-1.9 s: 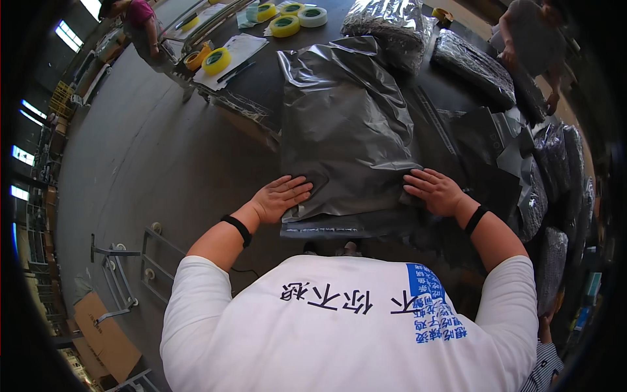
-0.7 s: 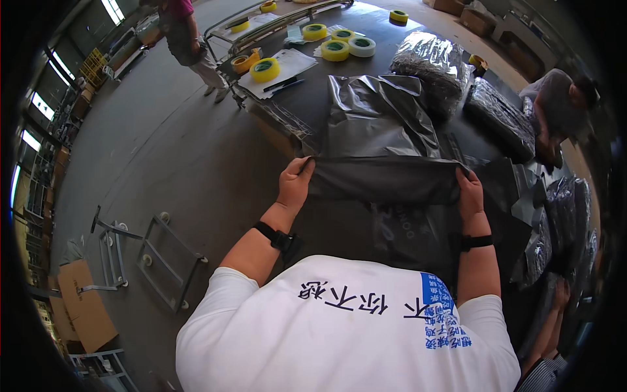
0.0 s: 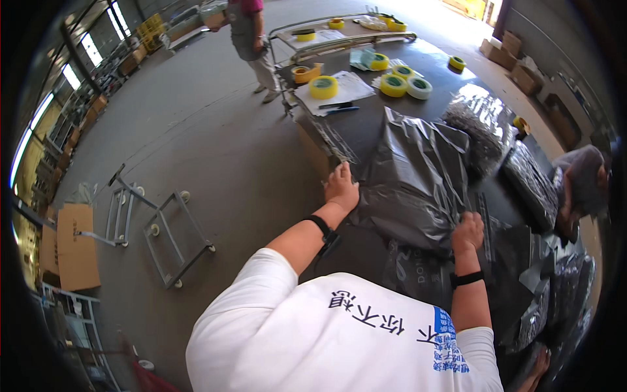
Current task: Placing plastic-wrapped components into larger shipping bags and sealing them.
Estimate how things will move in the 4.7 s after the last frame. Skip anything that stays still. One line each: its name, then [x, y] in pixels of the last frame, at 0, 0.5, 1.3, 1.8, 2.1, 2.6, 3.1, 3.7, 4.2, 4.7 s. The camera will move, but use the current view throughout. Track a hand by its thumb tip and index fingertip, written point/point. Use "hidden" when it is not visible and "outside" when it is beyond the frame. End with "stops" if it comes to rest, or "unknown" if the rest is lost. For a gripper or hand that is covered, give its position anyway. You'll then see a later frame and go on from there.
gray plastic shipping bag: [413, 181] [420, 181] [383, 142] [385, 135] stops
plastic-wrapped gray chenille mat: [480, 120] [480, 120] [480, 120] [480, 120] [480, 120] [488, 125] [502, 130] [465, 132] [440, 133] [437, 132]
gray plastic shipping bag: [421, 269] [421, 269] [421, 269] [421, 269] [421, 269] [421, 269] [421, 269] [456, 236] [451, 231] [538, 205]
left hand: [362, 185]/[346, 164] [387, 208]/[367, 181] [336, 129]/[334, 124] [334, 119]/[327, 99] [440, 108]/[431, 97] [471, 120]/[469, 125] [483, 96]/[492, 89] [445, 80]/[454, 76] [422, 81]/[430, 83] [417, 82]/[426, 80]
right hand: [455, 226]/[465, 217] [425, 219]/[445, 209] [456, 256]/[478, 249] [450, 272]/[476, 262] [439, 283]/[468, 275] [436, 288]/[465, 281] [448, 263]/[475, 267] [487, 267]/[490, 275] [479, 257]/[478, 266] [565, 249]/[565, 240]

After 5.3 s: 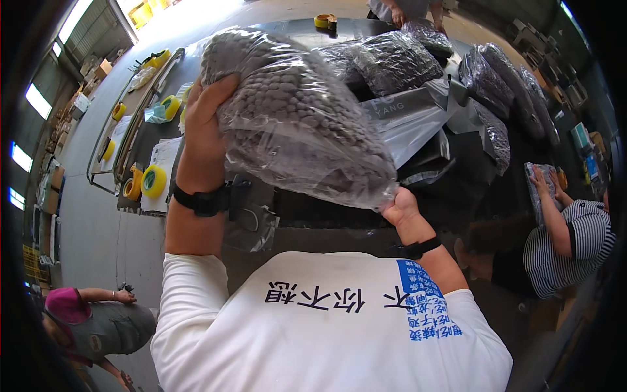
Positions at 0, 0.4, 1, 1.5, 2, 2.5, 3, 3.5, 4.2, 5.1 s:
plastic-wrapped gray chenille mat: [299, 120] [379, 162] [376, 168] [376, 170] [378, 171] [396, 170] [434, 185] [424, 202] [398, 211] [389, 201]
gray plastic shipping bag: [411, 127] [307, 166] [307, 166] [307, 166] [307, 166] [307, 166] [346, 153] [357, 141] [334, 131] [322, 116]
left hand: [226, 79]/[239, 61] [364, 179]/[368, 156] [406, 234]/[399, 222] [358, 229]/[361, 217] [389, 207]/[393, 204] [391, 219]/[397, 207] [354, 190]/[357, 171] [353, 182]/[354, 172] [320, 114]/[322, 116] [327, 169]/[329, 159]
right hand: [391, 181]/[380, 179] [446, 178]/[410, 179] [392, 202]/[405, 192] [402, 208]/[415, 192] [390, 217]/[407, 193] [424, 204]/[435, 184] [461, 234]/[461, 218] [460, 250]/[461, 226] [452, 253]/[450, 231] [450, 246]/[445, 224]

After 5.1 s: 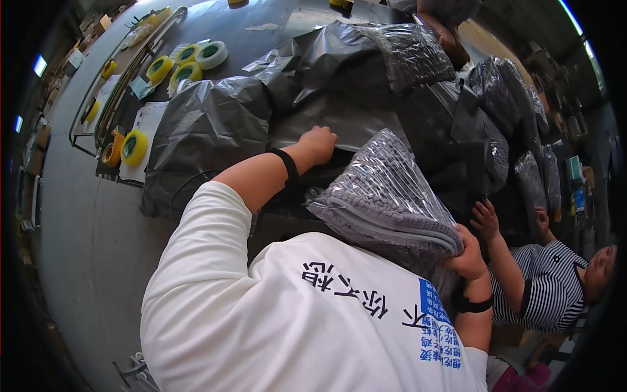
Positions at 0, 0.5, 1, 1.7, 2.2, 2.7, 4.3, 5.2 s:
plastic-wrapped gray chenille mat: [387, 201] [384, 196] [383, 203] [336, 190] [340, 195] [346, 223] hidden hidden
gray plastic shipping bag: [333, 98] [353, 97] [342, 111] [343, 105] [342, 118] [332, 152] [332, 162] [324, 181]
left hand: [325, 154]/[328, 143] [332, 140]/[336, 132] [382, 159]/[392, 152] [304, 159]/[316, 164] [288, 177]/[295, 180] [299, 228]/[304, 228] [259, 235]/[265, 232] [267, 243]/[267, 247]
right hand: [442, 261]/[440, 237] [427, 239]/[429, 217] [399, 197]/[409, 190] [380, 180]/[396, 160] [394, 175]/[392, 176] [396, 220]/[388, 214] [425, 237]/[424, 239] [399, 228]/[390, 224]

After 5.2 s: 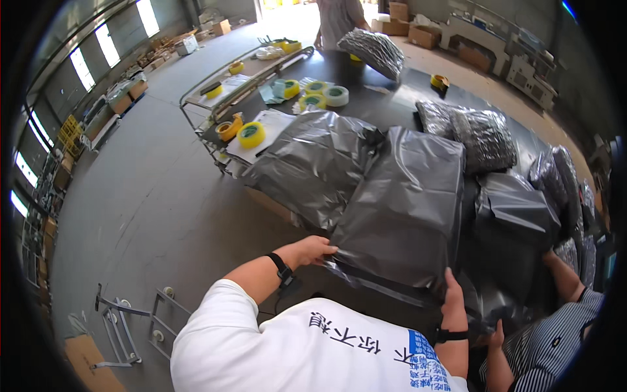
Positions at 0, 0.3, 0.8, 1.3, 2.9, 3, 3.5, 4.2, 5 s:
gray plastic shipping bag: [402, 211] [403, 213] [405, 218] [396, 211] [402, 218] [403, 219] [403, 219] [402, 213] [413, 199]
left hand: [337, 248]/[335, 252] [331, 247]/[328, 253] [328, 264]/[326, 260] [322, 272]/[322, 272] [314, 254]/[320, 253] [314, 254]/[320, 253] [331, 227]/[353, 227] [326, 232]/[349, 229] [349, 193]/[351, 195]
right hand: [446, 270]/[440, 268] [448, 273]/[443, 274] [448, 283]/[445, 281] [381, 273]/[382, 265] [402, 378]/[408, 376] [400, 384]/[407, 382] [446, 289]/[445, 271] [433, 283]/[422, 273] [466, 234]/[462, 233]

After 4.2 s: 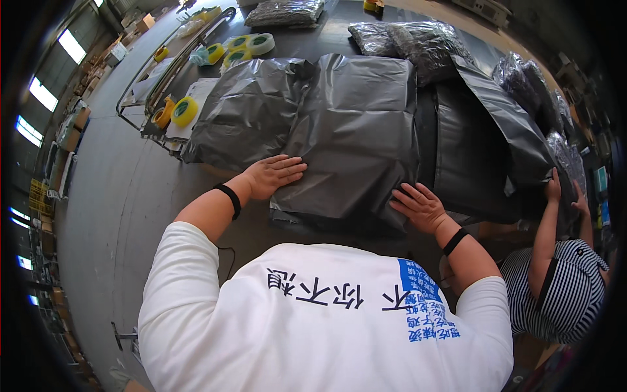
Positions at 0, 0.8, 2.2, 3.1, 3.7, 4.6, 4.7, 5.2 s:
gray plastic shipping bag: [353, 142] [359, 123] [360, 113] [340, 116] [342, 108] [362, 86] stops
left hand: [278, 184]/[300, 174] [287, 136]/[290, 137] [339, 133]/[320, 124] [346, 161]/[333, 134] [345, 152]/[330, 125] [409, 52]/[391, 52] [418, 51]/[402, 55] [417, 60]/[416, 67]
right hand: [409, 210]/[394, 202] [431, 148]/[426, 149] [388, 149]/[411, 143] [378, 147]/[400, 138] [377, 151]/[399, 141] [453, 203]/[470, 192] [455, 202]/[471, 191] [449, 206]/[465, 193]

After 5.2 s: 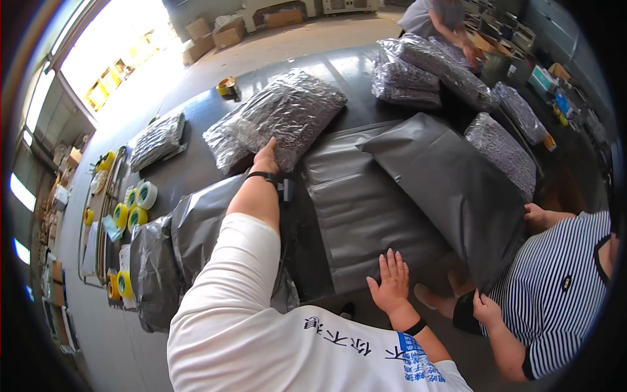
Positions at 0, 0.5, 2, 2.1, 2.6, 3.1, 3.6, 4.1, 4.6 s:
plastic-wrapped gray chenille mat: [291, 115] [280, 107] [275, 285] [281, 287] [283, 272] [339, 300] [396, 332] [402, 330] [371, 302]
gray plastic shipping bag: [367, 211] [367, 211] [367, 211] [367, 211] [367, 211] [367, 211] [367, 211] [353, 198] [212, 161]
left hand: [274, 136]/[279, 141] [269, 108]/[274, 109] [276, 306]/[268, 284] [293, 310]/[282, 293] [316, 339]/[302, 312] [274, 310]/[281, 281] [360, 250]/[357, 217] [348, 217]/[349, 206] [154, 136]/[166, 144]
right hand: [370, 280]/[382, 257] [364, 275]/[378, 253] [322, 272]/[315, 273] [304, 279]/[311, 276] [306, 288]/[332, 267] [375, 346]/[383, 332] [398, 386]/[412, 377] [405, 383]/[418, 375] [400, 356]/[411, 345]

